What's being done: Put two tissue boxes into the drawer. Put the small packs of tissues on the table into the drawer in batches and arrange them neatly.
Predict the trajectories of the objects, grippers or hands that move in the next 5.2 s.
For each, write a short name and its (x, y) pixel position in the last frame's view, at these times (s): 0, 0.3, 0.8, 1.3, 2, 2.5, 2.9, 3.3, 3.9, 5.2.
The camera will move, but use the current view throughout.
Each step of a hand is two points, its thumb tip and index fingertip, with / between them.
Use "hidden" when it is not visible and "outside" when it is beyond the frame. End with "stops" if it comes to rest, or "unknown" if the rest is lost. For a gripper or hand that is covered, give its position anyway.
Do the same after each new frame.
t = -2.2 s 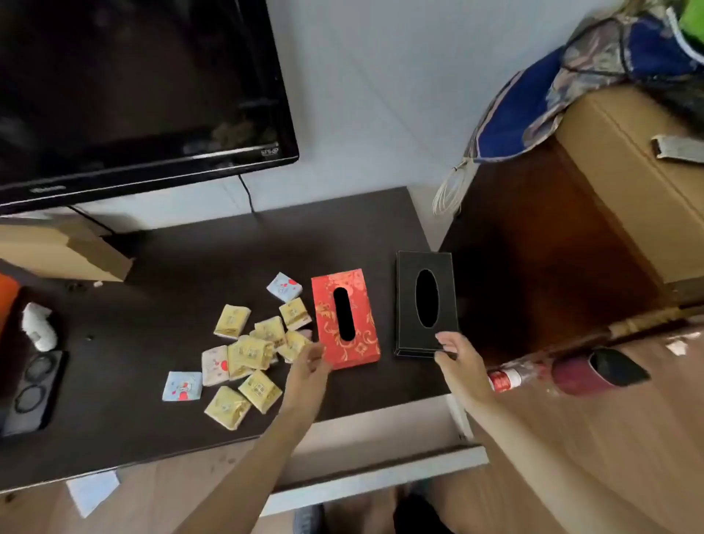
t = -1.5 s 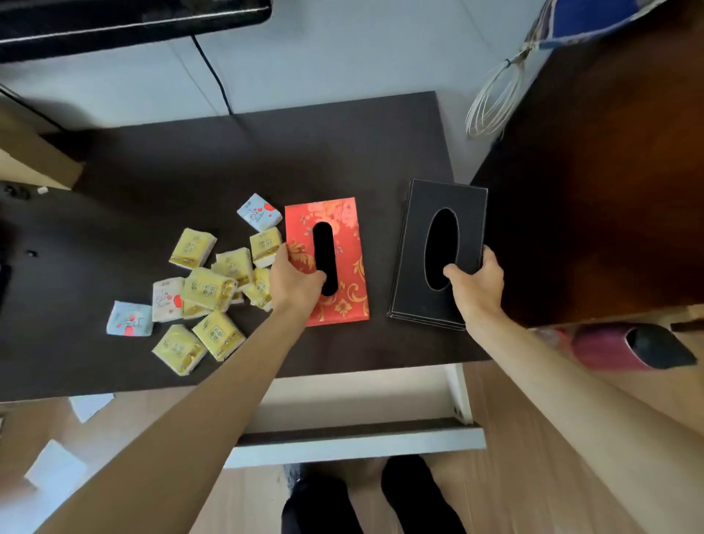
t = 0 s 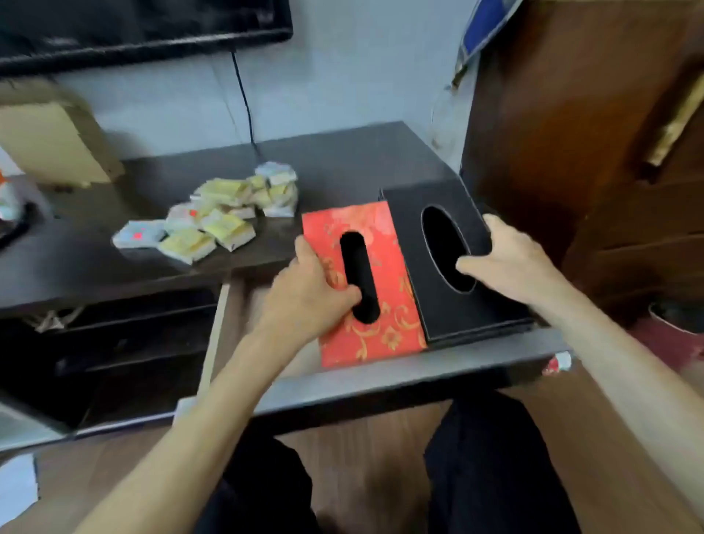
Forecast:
red floral tissue box: (362, 282) (374, 326) (380, 365) (376, 374) (396, 364) (404, 349) stops
black leather tissue box: (451, 259) (475, 297) (477, 339) (481, 343) (488, 342) (466, 319) stops
yellow tissue pack: (187, 246) (187, 246) (187, 246) (187, 246) (187, 246) (187, 246) (187, 246) (190, 247) (200, 256) (286, 334)
yellow tissue pack: (229, 230) (229, 230) (229, 230) (229, 230) (229, 230) (229, 230) (229, 230) (226, 228) (238, 247) (312, 327)
left hand: (357, 283)/(320, 254) (368, 328)/(324, 291) (370, 335)/(331, 301) (390, 323)/(384, 304) (406, 314)/(382, 304) (350, 285)/(352, 292) (189, 235)/(185, 218) (194, 256)/(186, 252) (202, 270)/(190, 259) (286, 352)/(283, 314)
right hand: (457, 262)/(467, 238) (478, 300)/(501, 229) (473, 338)/(471, 294) (467, 306)/(442, 261) (460, 309)/(448, 273) (426, 263)/(403, 244) (278, 230)/(259, 215) (227, 244)/(233, 228) (231, 268)/(239, 244) (318, 351)/(311, 317)

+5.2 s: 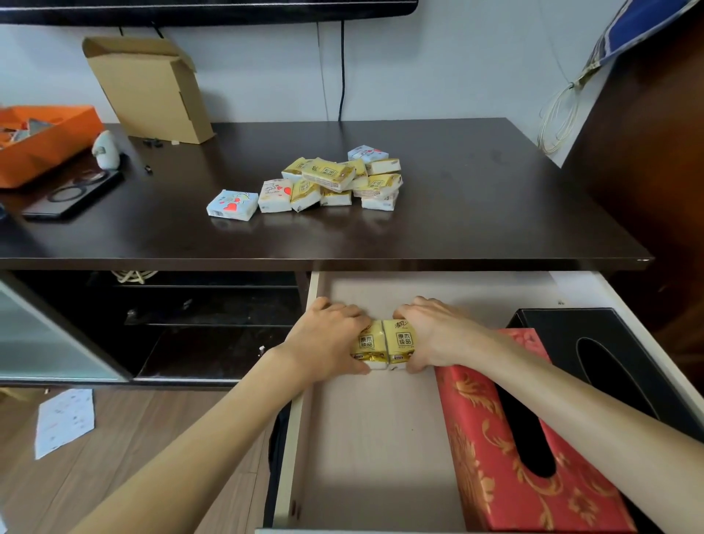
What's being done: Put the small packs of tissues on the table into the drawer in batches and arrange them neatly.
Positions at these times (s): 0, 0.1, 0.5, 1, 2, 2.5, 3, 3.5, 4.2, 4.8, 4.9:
yellow tissue pack: (328, 173) (328, 173) (328, 173) (333, 171) (328, 255) (367, 395) (366, 413) (374, 399) stops
yellow tissue pack: (353, 167) (353, 167) (353, 167) (353, 167) (358, 193) (417, 375) (418, 403) stops
left hand: (373, 366)/(370, 322) (374, 368)/(374, 319) (363, 294)/(364, 272) (346, 176)/(316, 173) (336, 277)/(325, 239) (356, 426)/(373, 377) (367, 420)/(377, 368) (374, 402)/(371, 354) (383, 351)/(374, 331) (322, 207)/(319, 175) (316, 208)/(319, 177)
right hand: (406, 371)/(400, 331) (406, 373)/(400, 330) (397, 283)/(390, 277) (370, 190)/(374, 163) (341, 225)/(355, 181) (410, 425)/(422, 374) (408, 395)/(395, 337) (413, 416)/(398, 343) (383, 339)/(385, 318) (376, 206)/(380, 178) (383, 199)/(386, 185)

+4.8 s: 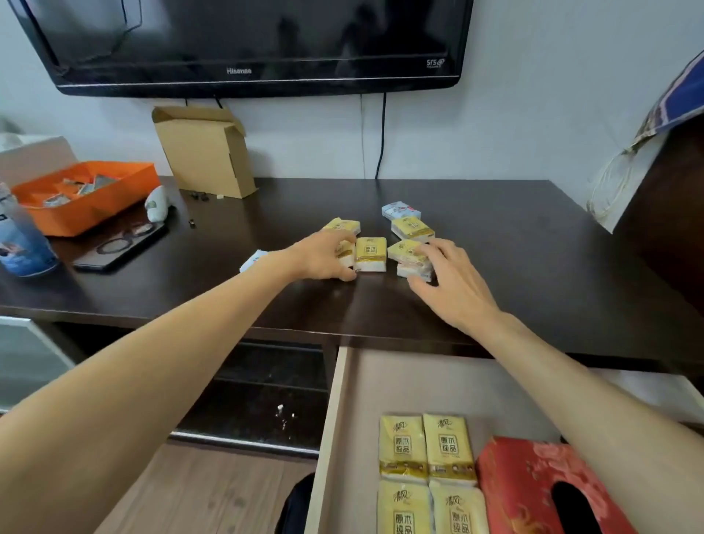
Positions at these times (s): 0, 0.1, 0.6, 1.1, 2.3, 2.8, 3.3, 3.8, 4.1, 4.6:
yellow tissue pack: (344, 252) (344, 253) (381, 290) (387, 312) outside outside outside stops
yellow tissue pack: (408, 252) (411, 256) (451, 274) (447, 308) outside outside outside stops
left hand: (355, 274)/(355, 239) (349, 274)/(355, 241) (393, 313)/(388, 257) (390, 325)/(393, 293) outside outside (406, 465)/(406, 424) (404, 470)/(405, 444) (385, 374)/(390, 374) (374, 267)/(373, 240)
right hand: (413, 276)/(418, 247) (421, 269)/(424, 253) (438, 276)/(451, 274) (440, 336)/(437, 307) outside outside (454, 442)/(438, 428) (443, 440)/(433, 436) (447, 361)/(429, 361) (419, 237)/(423, 219)

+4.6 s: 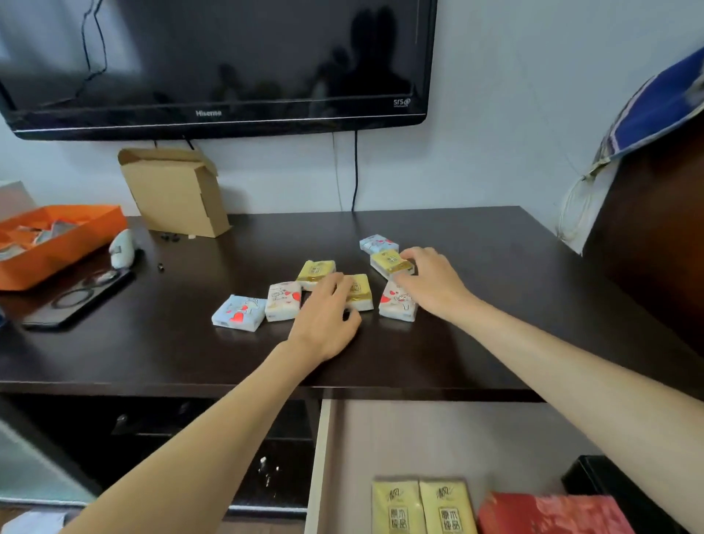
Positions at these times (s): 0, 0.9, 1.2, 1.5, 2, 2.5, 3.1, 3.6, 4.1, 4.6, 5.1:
yellow tissue pack: (356, 291) (357, 299) (375, 338) (397, 453) (399, 515) (401, 511) stops
yellow tissue pack: (391, 263) (426, 338) (429, 340) (430, 372) (450, 484) (451, 505) stops
pink cartoon tissue pack: (283, 301) (283, 301) (283, 301) (283, 301) (283, 301) (283, 301) (283, 301) (284, 299) (303, 327) (346, 402) outside
pink cartoon tissue pack: (398, 302) (398, 302) (398, 302) (398, 302) (398, 302) (398, 302) (398, 302) (400, 309) (402, 317) (444, 401) outside
left hand: (355, 307)/(352, 278) (366, 311)/(348, 289) (393, 363)/(369, 317) (409, 498)/(400, 429) outside/(407, 485) outside/(411, 464) (399, 504)/(394, 439) (287, 312)/(274, 275) (303, 350)/(306, 312) (359, 446)/(354, 384) outside
right hand: (398, 272)/(401, 253) (412, 350)/(429, 328) (425, 373)/(425, 343) (428, 403)/(434, 368) outside/(435, 442) outside/(433, 472) (435, 484)/(424, 439) (359, 306)/(355, 274) (402, 339)/(401, 314) (458, 450)/(437, 388) outside

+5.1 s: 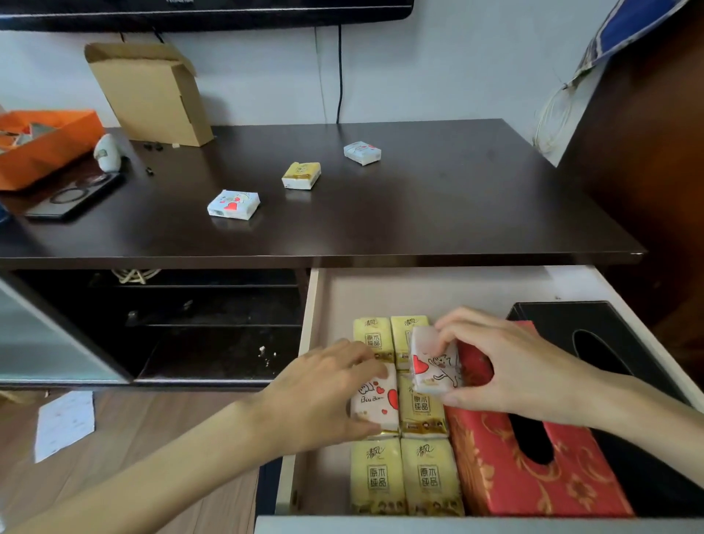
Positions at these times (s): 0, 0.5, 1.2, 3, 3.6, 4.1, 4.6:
pink cartoon tissue pack: (435, 361) (421, 398) (421, 403) (420, 392) stops
blue cartoon tissue pack: (233, 204) (233, 204) (233, 204) (302, 211) (344, 340) (381, 462) (385, 474)
blue cartoon tissue pack: (362, 153) (362, 153) (362, 153) (366, 225) (410, 317) (424, 394) (437, 471)
left hand: (384, 426)/(392, 364) (387, 438)/(382, 382) (378, 393)/(366, 378) (317, 220)/(303, 190) (366, 382)/(364, 303) (401, 510)/(407, 436) (386, 481)/(398, 451)
right hand: (441, 400)/(433, 358) (421, 426)/(413, 389) (405, 379)/(399, 367) (363, 236)/(367, 223) (399, 339)/(414, 306) unknown

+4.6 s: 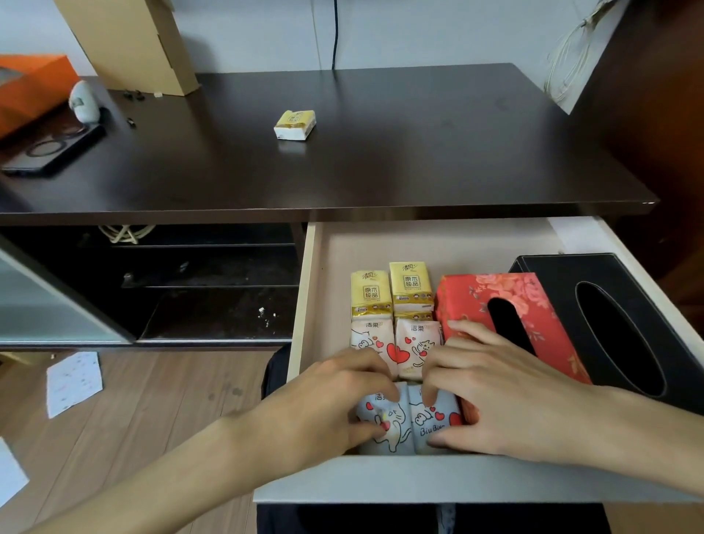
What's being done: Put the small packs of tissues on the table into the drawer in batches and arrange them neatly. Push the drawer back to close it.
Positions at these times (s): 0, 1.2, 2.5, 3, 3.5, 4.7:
drawer with silver-edged front: (479, 352) (479, 352) (479, 352) (502, 365) (485, 288) (435, 260)
yellow tissue pack: (295, 124) (286, 124) (366, 289) (379, 297) (379, 297) hidden
blue cartoon tissue pack: (384, 420) (378, 401) (378, 401) (378, 401) (378, 401) hidden
blue cartoon tissue pack: (435, 417) (428, 397) (428, 397) (428, 397) (428, 397) hidden
left hand: (385, 425)/(397, 397) (311, 298)/(314, 275) (315, 351)/(314, 312) (393, 509)/(335, 381) (377, 354)/(321, 260) (355, 290)/(337, 242)
right hand: (429, 448)/(433, 415) (284, 140)/(291, 118) (385, 306)/(389, 293) (589, 492)/(605, 397) (518, 347)/(563, 277) (508, 270)/(557, 230)

